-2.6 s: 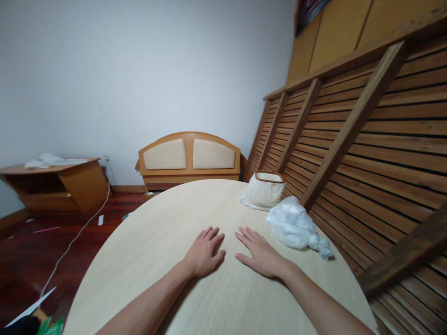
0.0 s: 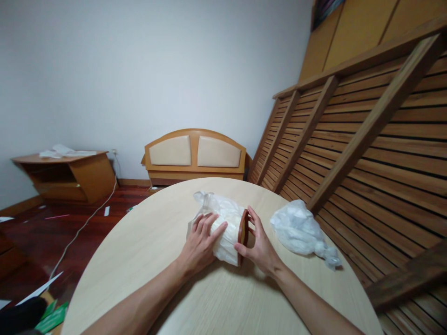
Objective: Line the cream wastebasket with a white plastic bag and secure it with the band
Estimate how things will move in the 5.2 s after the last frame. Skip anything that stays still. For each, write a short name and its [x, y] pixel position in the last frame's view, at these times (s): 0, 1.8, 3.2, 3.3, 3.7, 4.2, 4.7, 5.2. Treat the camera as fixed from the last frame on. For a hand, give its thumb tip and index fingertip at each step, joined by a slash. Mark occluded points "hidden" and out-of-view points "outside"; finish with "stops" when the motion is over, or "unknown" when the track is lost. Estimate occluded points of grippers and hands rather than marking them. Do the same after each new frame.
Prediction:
cream wastebasket: [225, 236] [229, 235] [234, 245] [235, 245] [230, 239] [229, 218] [228, 210] [228, 210]
brown rectangular band: [243, 236] [271, 257] stops
white plastic bag: [219, 225] [240, 229] [245, 247] [246, 247] [242, 247] [227, 234] [227, 230] [223, 230]
right hand: [234, 243]/[249, 207] [267, 224]/[261, 224] [257, 219]/[257, 213] [260, 217]/[258, 214] [264, 238]/[255, 238] [239, 239]/[230, 236] [245, 231]/[239, 228] [246, 231]/[236, 228]

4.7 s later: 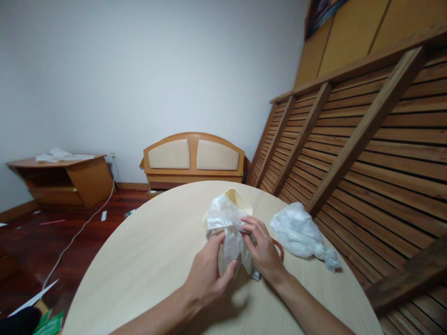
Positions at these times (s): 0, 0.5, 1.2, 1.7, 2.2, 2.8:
cream wastebasket: [229, 212] [229, 212] [229, 212] [229, 212] [210, 214] [218, 218]
white plastic bag: [228, 233] [224, 232] [227, 223] [230, 228] [231, 248] [238, 245]
left hand: [231, 262]/[229, 237] [202, 230]/[205, 214] [207, 246]/[213, 223] [236, 290]/[250, 284] [201, 226]/[208, 211] [211, 235]/[219, 231]
right hand: [246, 233]/[239, 230] [247, 233]/[237, 230] [252, 245]/[248, 242] [231, 244]/[230, 234] [239, 273]/[238, 262] [246, 242]/[244, 221]

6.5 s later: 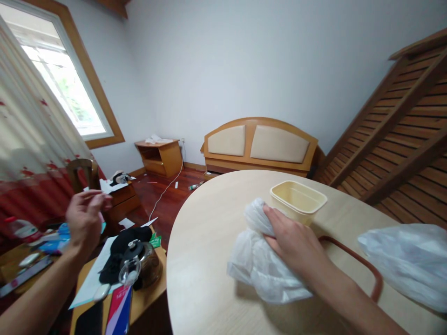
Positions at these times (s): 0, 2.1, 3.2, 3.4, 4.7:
cream wastebasket: [296, 207] [325, 211] [354, 192] stops
white plastic bag: [264, 261] [243, 210] stops
white plastic bag: [409, 261] [387, 236] [329, 237] [327, 239] [337, 246]
left hand: [103, 194]/[101, 195] [326, 210]/[310, 202] [383, 204]/[371, 200] [391, 207]/[374, 194] [351, 195]/[340, 193]
right hand: [271, 230]/[260, 210] [420, 246]/[404, 225] [398, 212]/[372, 191] [388, 207]/[371, 192] [376, 205]/[372, 200]

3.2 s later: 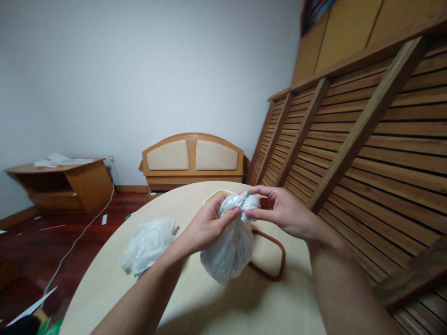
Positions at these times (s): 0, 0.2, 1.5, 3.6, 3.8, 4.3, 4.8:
cream wastebasket: [218, 205] [218, 205] [218, 205] [226, 224] [218, 239] [219, 245] [219, 245]
white plastic bag: [228, 242] [226, 245] [233, 248] [189, 188] [194, 190] [209, 199] [215, 205]
left hand: [241, 208]/[241, 204] [243, 210]/[240, 200] [228, 204]/[223, 204] [175, 176]/[173, 176] [181, 178]/[179, 178] [202, 183]/[200, 183] [222, 193]/[217, 191]
right hand: [244, 214]/[238, 198] [239, 212]/[237, 199] [240, 209]/[239, 205] [236, 203]/[234, 197] [230, 208]/[227, 207] [232, 193]/[225, 190] [229, 198]/[225, 185]

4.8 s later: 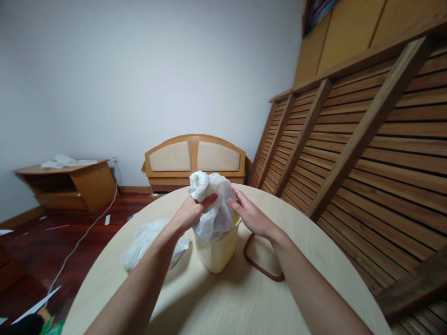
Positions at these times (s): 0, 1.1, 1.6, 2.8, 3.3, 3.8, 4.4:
white plastic bag: [213, 207] [216, 210] [234, 210] [218, 204] [225, 202] [239, 304] [233, 334]
left hand: [220, 194]/[216, 193] [218, 206]/[214, 187] [231, 209]/[230, 198] [188, 179]/[188, 187] [208, 198]/[204, 184] [207, 294]/[212, 286] outside
right hand: [228, 199]/[224, 187] [215, 228]/[211, 211] [238, 185]/[225, 191] [247, 193]/[255, 160] [244, 191]/[240, 187] [274, 325]/[285, 332] [274, 325]/[262, 298]

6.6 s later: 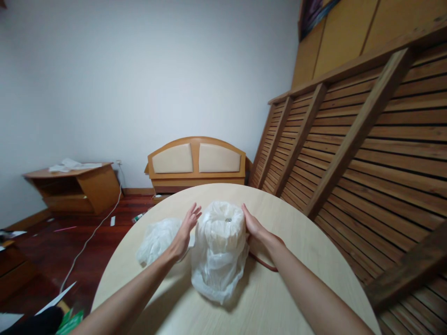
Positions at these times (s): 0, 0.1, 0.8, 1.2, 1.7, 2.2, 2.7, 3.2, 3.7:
cream wastebasket: [222, 236] [221, 237] [222, 244] [223, 249] [220, 251] [219, 253] [219, 251] [223, 250] [225, 251]
brown rectangular band: [265, 251] [265, 251] [265, 251] [265, 251] [265, 251] [265, 251] [265, 251] [268, 239] [248, 204]
white plastic bag: [219, 251] [218, 250] [219, 263] [220, 267] [217, 270] [215, 271] [216, 267] [220, 268] [220, 268]
left hand: [195, 216]/[198, 204] [204, 231]/[196, 203] [211, 257]/[198, 207] [216, 270]/[207, 220] [220, 271]/[190, 220] [207, 268]/[188, 217] [207, 266]/[186, 214] [221, 266]/[210, 221] [206, 260]/[207, 227]
right hand: [243, 201]/[229, 206] [250, 202]/[238, 199] [234, 254]/[247, 207] [228, 262]/[232, 231] [233, 265]/[226, 224] unknown

